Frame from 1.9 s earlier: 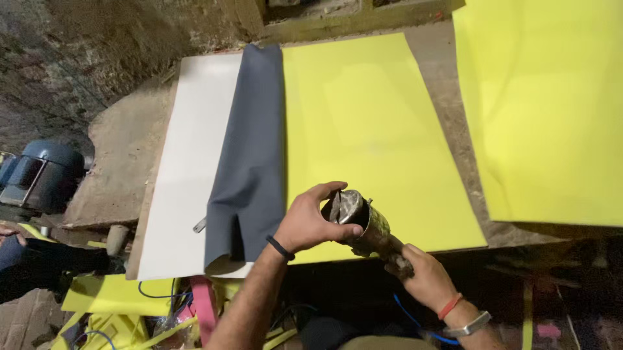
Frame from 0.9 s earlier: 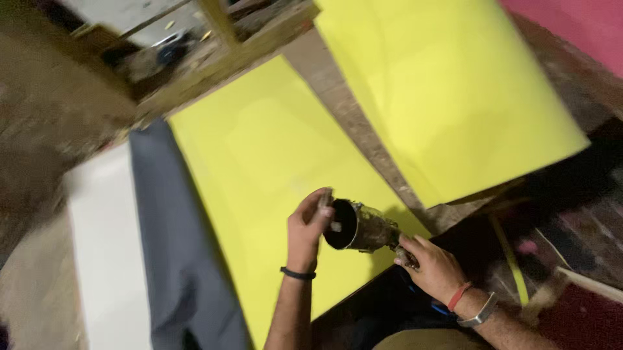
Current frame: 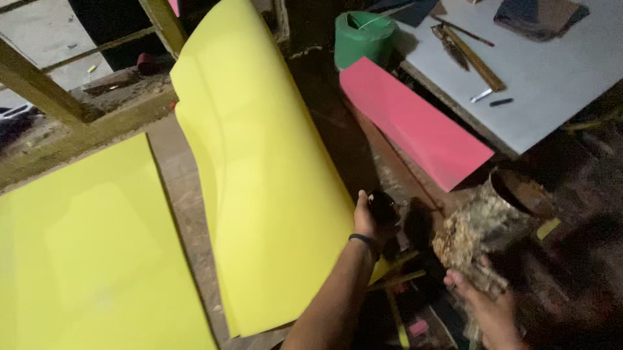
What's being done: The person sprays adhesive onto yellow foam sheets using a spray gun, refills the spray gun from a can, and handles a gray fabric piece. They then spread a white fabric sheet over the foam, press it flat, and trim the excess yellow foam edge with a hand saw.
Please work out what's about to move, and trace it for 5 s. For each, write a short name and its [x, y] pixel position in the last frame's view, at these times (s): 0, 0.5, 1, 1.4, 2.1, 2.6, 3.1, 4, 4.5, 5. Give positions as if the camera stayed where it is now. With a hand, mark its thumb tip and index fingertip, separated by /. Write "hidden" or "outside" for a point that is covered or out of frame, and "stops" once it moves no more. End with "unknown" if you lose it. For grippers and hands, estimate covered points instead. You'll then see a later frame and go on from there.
metal spray gun: [479, 233] [448, 214] [179, 278] outside hidden hidden hidden hidden hidden hidden
left hand: [361, 193]/[389, 196] [366, 192]/[390, 200] outside outside unknown
right hand: [458, 273]/[462, 263] [433, 259]/[430, 238] [188, 301]/[180, 301] outside unknown

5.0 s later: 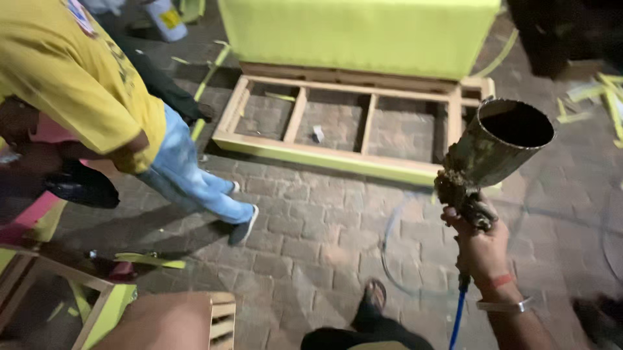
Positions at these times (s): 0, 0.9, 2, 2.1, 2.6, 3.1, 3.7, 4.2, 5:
metal spray gun: [484, 167] [352, 30] outside outside outside outside outside outside [155, 12]
blue air hose: [458, 321] [357, 105] [262, 8] [256, 4] outside outside outside outside [134, 11]
left hand: [247, 297]/[253, 270] [231, 51]/[229, 50] [154, 5]/[159, 11] [150, 4]/[156, 12] outside outside outside outside [131, 9]/[133, 14]
right hand: [450, 211]/[454, 197] [343, 59]/[355, 46] outside outside outside outside outside outside [148, 16]/[156, 13]

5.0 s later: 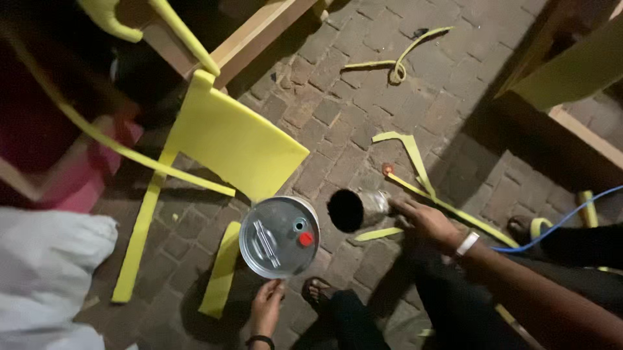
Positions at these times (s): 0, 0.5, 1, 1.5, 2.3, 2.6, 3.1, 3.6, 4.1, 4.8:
metal spray gun: [372, 208] [371, 229] [391, 228] [398, 221] [417, 243] [415, 246] [415, 246] [410, 256] [394, 252] [363, 233]
blue air hose: [555, 227] [486, 257] [508, 250] [504, 242] [515, 269] [518, 277] [512, 276] [515, 273] [500, 260] [466, 243]
white adhesive can with yellow label: [280, 236] [291, 239] [312, 242] [346, 224] [371, 227] [373, 227] [371, 228] [362, 238] [339, 238] [290, 231]
left hand: [278, 276]/[275, 276] [276, 238]/[274, 242] [301, 239]/[301, 245] [348, 226]/[345, 230] [403, 250]/[399, 241] [405, 254]/[399, 244] [404, 254]/[398, 245] [378, 260]/[375, 256] [332, 244]/[330, 239] [277, 232]/[271, 225]
right hand: [404, 223]/[393, 203] [400, 244]/[385, 222] [417, 240]/[406, 223] [432, 236]/[414, 216] [436, 257]/[430, 239] [434, 261]/[428, 243] [435, 261]/[428, 243] [430, 267]/[422, 250] [412, 263]/[403, 245] [375, 247]/[372, 232]

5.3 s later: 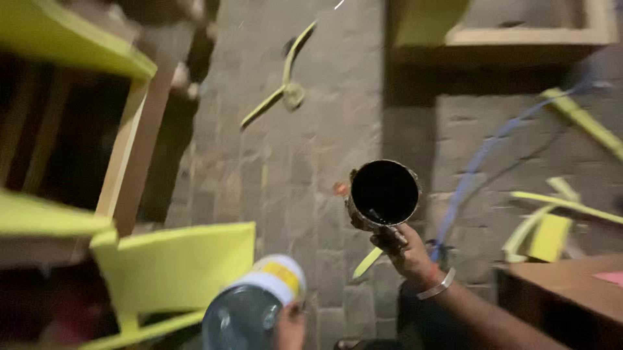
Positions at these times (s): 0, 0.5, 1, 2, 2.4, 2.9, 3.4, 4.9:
metal spray gun: [385, 206] outside hidden hidden outside outside outside hidden
blue air hose: [462, 185] outside outside outside outside outside outside outside
left hand: [304, 313]/[301, 302] [510, 196]/[509, 189] [612, 98]/[612, 103] outside outside outside outside outside
right hand: [384, 236]/[380, 225] outside outside outside outside outside outside outside

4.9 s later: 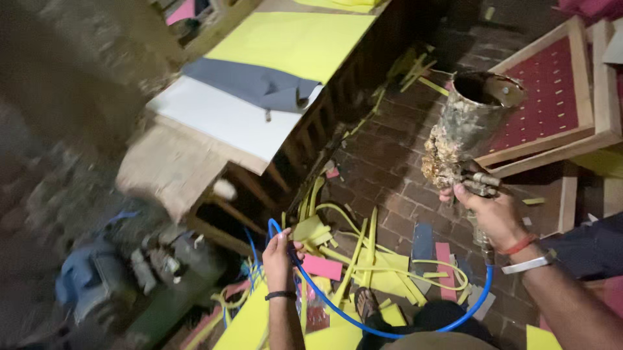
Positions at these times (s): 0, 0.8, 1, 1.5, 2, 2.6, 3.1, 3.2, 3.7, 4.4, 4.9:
metal spray gun: [462, 146] [359, 29] [303, 53] [234, 189] [244, 295] [278, 154] [369, 50] [382, 38] outside outside outside
blue air hose: [341, 313] [355, 157] [336, 178] [365, 286] outside [357, 247] [338, 135] [332, 121] [487, 66] [456, 1] outside
left hand: [281, 235]/[291, 231] [288, 155]/[293, 157] [281, 193]/[277, 193] [337, 318]/[326, 330] outside [297, 245]/[285, 249] [346, 144]/[326, 145] [351, 136]/[333, 139] [389, 97]/[378, 100] outside outside
right hand: [458, 188]/[451, 183] [368, 56]/[365, 58] [319, 78]/[314, 81] [271, 189]/[252, 192] [284, 271]/[255, 279] [312, 164]/[293, 158] [385, 69]/[381, 72] [396, 59]/[392, 63] [462, 10]/[469, 4] outside outside

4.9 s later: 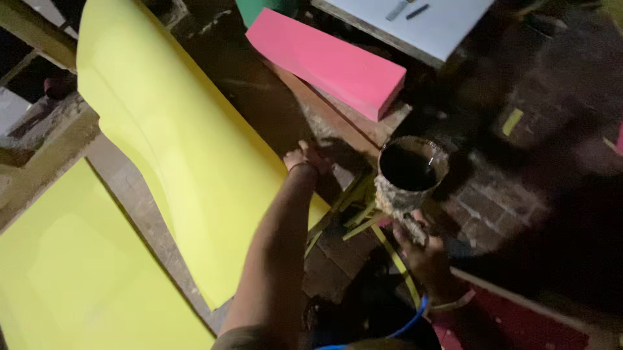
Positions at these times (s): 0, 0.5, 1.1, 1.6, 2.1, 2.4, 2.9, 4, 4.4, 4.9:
metal spray gun: [404, 190] [379, 181] [235, 283] outside outside outside outside [54, 332] [26, 333] outside
round metal spray gun lid: hidden hidden outside outside outside outside outside [11, 296] outside outside
blue air hose: [409, 324] [417, 294] outside outside outside outside outside outside outside outside
left hand: [330, 162]/[308, 150] [298, 142]/[299, 149] outside/[89, 344] outside outside outside outside outside outside outside
right hand: [397, 232]/[403, 216] [379, 219]/[379, 207] [263, 316]/[254, 295] outside outside outside outside outside outside outside

